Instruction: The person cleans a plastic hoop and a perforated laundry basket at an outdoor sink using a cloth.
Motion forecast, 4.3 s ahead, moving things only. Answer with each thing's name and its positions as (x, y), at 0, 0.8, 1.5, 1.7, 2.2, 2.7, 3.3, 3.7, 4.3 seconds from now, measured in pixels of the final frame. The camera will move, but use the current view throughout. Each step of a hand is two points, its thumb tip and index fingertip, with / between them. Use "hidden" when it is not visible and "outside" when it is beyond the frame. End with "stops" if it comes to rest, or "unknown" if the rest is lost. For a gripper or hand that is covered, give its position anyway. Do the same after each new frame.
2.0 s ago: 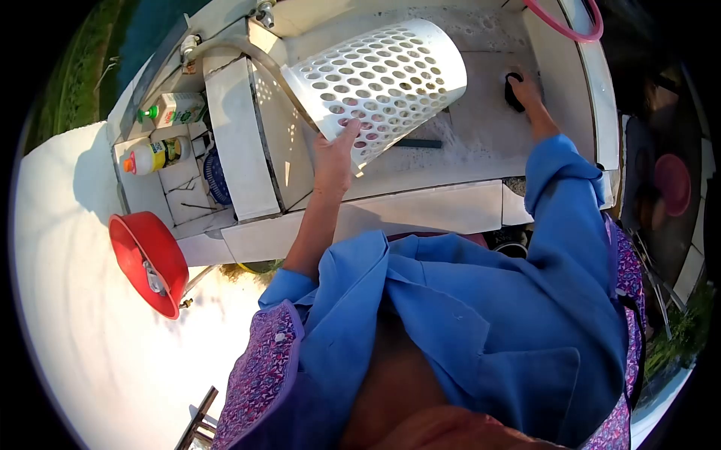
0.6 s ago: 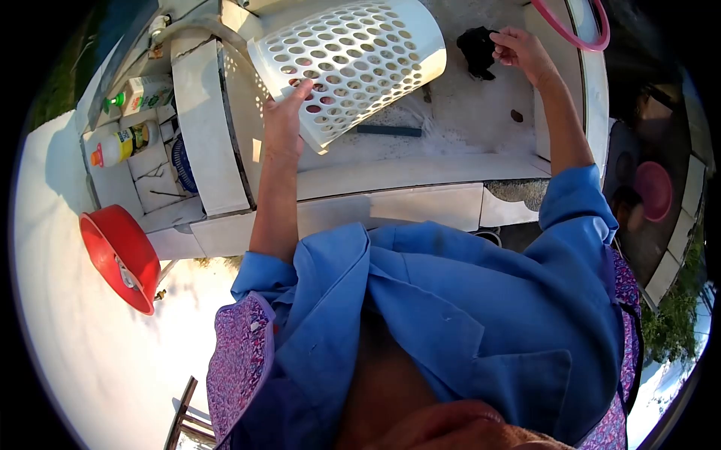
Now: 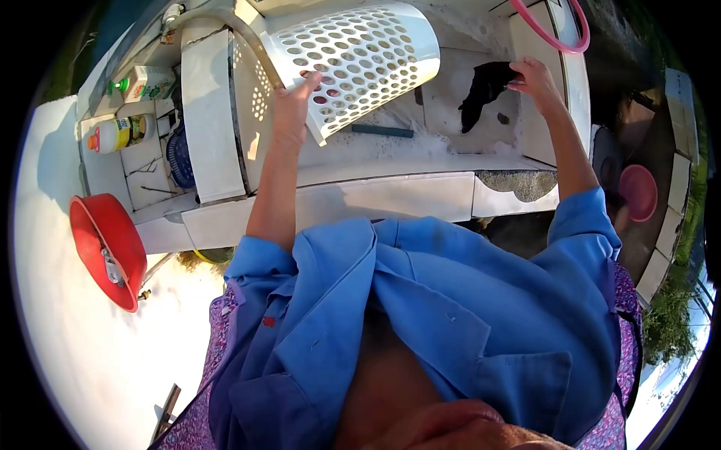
white perforated plastic basket: (354, 65) (354, 62) (355, 55) (353, 58) (357, 59) (360, 53) (357, 52) (348, 49) (346, 45)
black cloth: (484, 90) (453, 71) (452, 92) (395, 55) (335, 36) (483, 71) (407, 41) (408, 44) (433, 79)
left hand: (318, 75)/(313, 67) (318, 76)/(314, 69) (306, 61)/(296, 48) (308, 64)/(303, 53) (313, 66)/(304, 57) (310, 58)/(302, 53) (308, 57)/(300, 49) (320, 70)/(307, 56) (303, 51)/(298, 41)
right hand: (511, 62)/(515, 70) (453, 82)/(455, 57) (456, 99)/(447, 89) (410, 99)/(397, 80) (344, 35)/(343, 22) (491, 68)/(496, 59) (411, 68)/(412, 39) (388, 3)/(390, 3) (469, 80)/(463, 64)

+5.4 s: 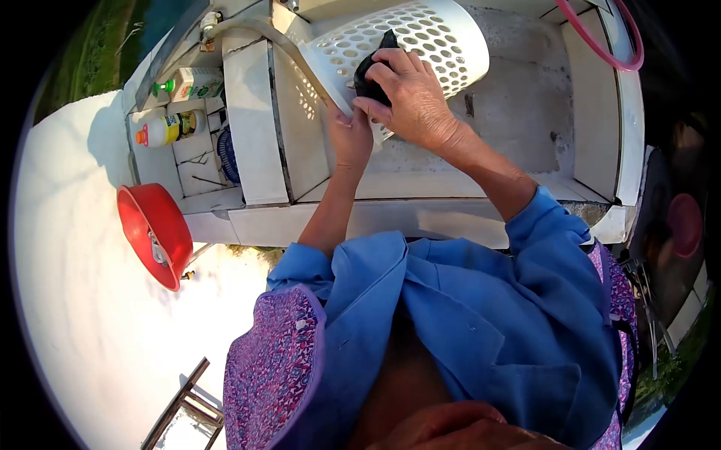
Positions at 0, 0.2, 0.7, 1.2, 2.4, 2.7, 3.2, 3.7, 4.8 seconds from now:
white perforated plastic basket: (397, 63) (394, 67) (391, 70) (397, 74) (402, 77) (400, 72) (399, 77) (402, 81) (427, 91)
black cloth: (372, 72) (378, 61) (379, 55) (456, 29) (464, 29) (394, 86) (376, 77) (432, 40) (351, 60)
left hand: (364, 96)/(351, 78) (368, 100)/(358, 87) (363, 90)/(353, 79) (370, 99)/(358, 87) (375, 112)/(369, 100) (368, 101)/(361, 86) (368, 104)/(363, 91) (383, 118)/(379, 107) (413, 159)/(411, 152)
right hand: (373, 98)/(380, 73) (381, 58)/(386, 44) (364, 60)/(367, 46) (457, 8)/(461, 10) (461, 17)/(472, 13) (398, 86)/(409, 75) (385, 70)/(396, 60) (438, 32)/(444, 22) (352, 67)/(357, 54)

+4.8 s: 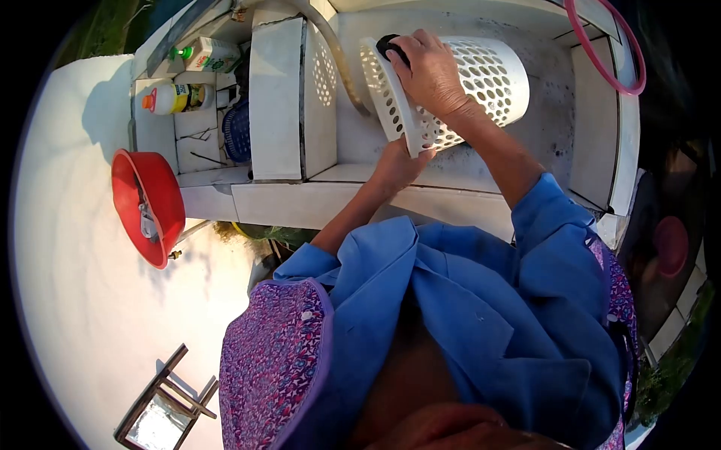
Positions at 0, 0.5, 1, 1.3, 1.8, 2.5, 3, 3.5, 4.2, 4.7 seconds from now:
white perforated plastic basket: (451, 90) (459, 97) (458, 116) (458, 90) (425, 73) (425, 54) (423, 59) (425, 55) (421, 52) (432, 55)
black cloth: (391, 48) (426, 129) (490, 80) (431, 97) (510, 55) (535, 76) (511, 132) (541, 102) (478, 118) (385, 24)
left hand: (431, 150)/(428, 145) (415, 152)/(416, 142) (424, 117)/(429, 109) (413, 66)/(413, 57) (385, 91)/(373, 66) (389, 81)/(378, 65) (378, 61)/(375, 50) (378, 60)/(376, 53) (343, 29)/(367, 32) (352, 47)/(379, 47)
right hand: (391, 55)/(396, 44) (429, 129)/(430, 118) (490, 76)/(497, 68) (436, 113)/(440, 94) (508, 56)/(517, 56) (538, 100)/(535, 76) (519, 101)/(517, 96) (526, 102)/(540, 79) (480, 112)/(479, 108) (373, 51)/(362, 26)

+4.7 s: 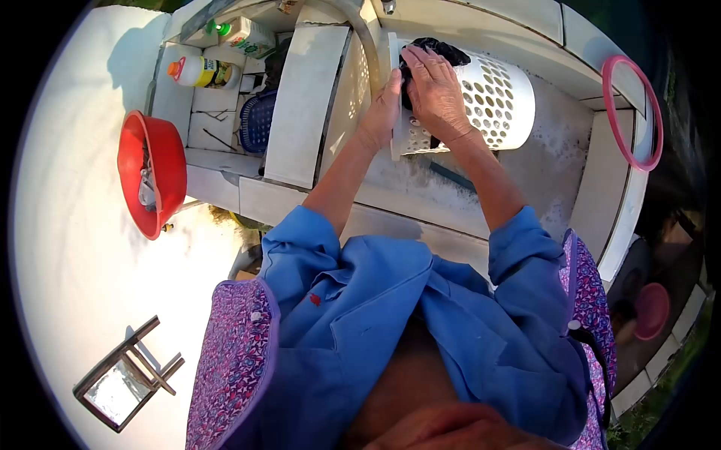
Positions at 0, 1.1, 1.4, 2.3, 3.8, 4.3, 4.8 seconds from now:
white perforated plastic basket: (464, 99) (458, 118) (458, 111) (462, 100) (458, 93) (458, 95) (452, 96)
black cloth: (428, 58) (517, 105) (464, 79) (522, 155) (553, 148) (474, 89) (543, 117)
left hand: (391, 72)/(415, 77) (421, 130)/(426, 122) (413, 111)/(418, 105) (414, 88)/(414, 80) (413, 65)/(410, 57) (416, 66)/(414, 58) (410, 64)/(411, 59)
right hand: (410, 81)/(406, 54) (519, 85)/(518, 73) (452, 105)/(448, 89) (526, 172)/(528, 152) (542, 168)/(548, 159) (477, 102)/(486, 86) (534, 126)/(541, 115)

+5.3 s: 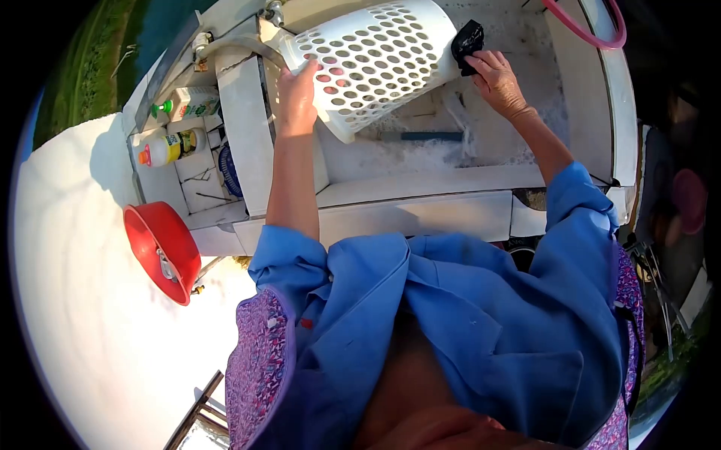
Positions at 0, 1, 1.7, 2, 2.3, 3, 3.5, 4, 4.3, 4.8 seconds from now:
white perforated plastic basket: (372, 63) (371, 66) (373, 63) (372, 66) (371, 61) (375, 74) (385, 79) (393, 81) stops
black cloth: (467, 46) (431, 51) (461, 45) (389, 47) (520, 77) (438, 14) (470, 76) (499, 76) (501, 58) (467, 94)
left hand: (318, 61)/(315, 56) (315, 61)/(315, 55) (316, 58)/(316, 54) (317, 61)/(313, 56) (314, 58)/(313, 53) (327, 75)/(321, 66) (334, 102)/(326, 92) (349, 118)/(340, 103) (358, 127)/(350, 111) (351, 115)/(345, 102)
right hand: (472, 74)/(464, 59) (440, 52)/(431, 34) (465, 48)/(456, 31) (406, 48)/(390, 31) (516, 73)/(516, 57) (443, 48)/(430, 34) (459, 44)/(456, 45) (509, 94)/(510, 73) (511, 85)/(502, 73) (476, 119)/(454, 98)

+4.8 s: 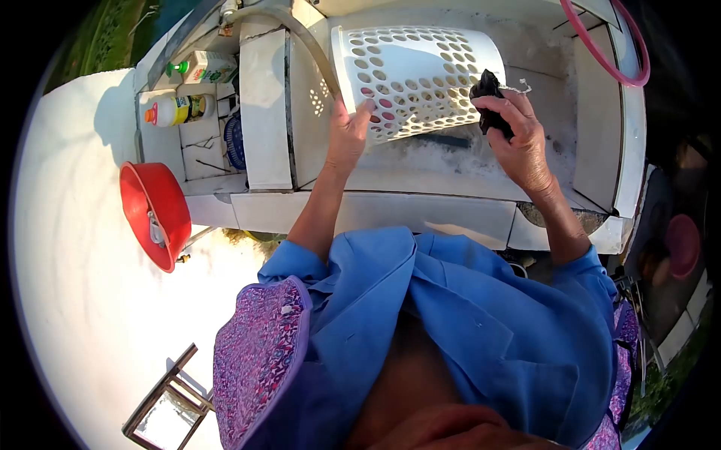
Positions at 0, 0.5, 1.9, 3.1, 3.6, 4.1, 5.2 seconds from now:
white perforated plastic basket: (417, 81) (411, 86) (416, 86) (429, 111) (412, 76) stops
black cloth: (490, 101) (419, 75) (482, 112) (442, 75) (544, 92) (514, 94) (525, 97)
left hand: (372, 102)/(368, 88) (376, 121)/(374, 112) (362, 108)/(365, 87) (377, 72)/(384, 65) (358, 79)/(353, 58) (362, 82)/(358, 65) (363, 83)/(359, 68)
right hand: (494, 127)/(478, 103) (412, 44)/(398, 33) (488, 129)/(470, 100) (455, 101)/(451, 76) (547, 105)/(553, 94) (513, 94)/(517, 79) (531, 70)/(529, 71)

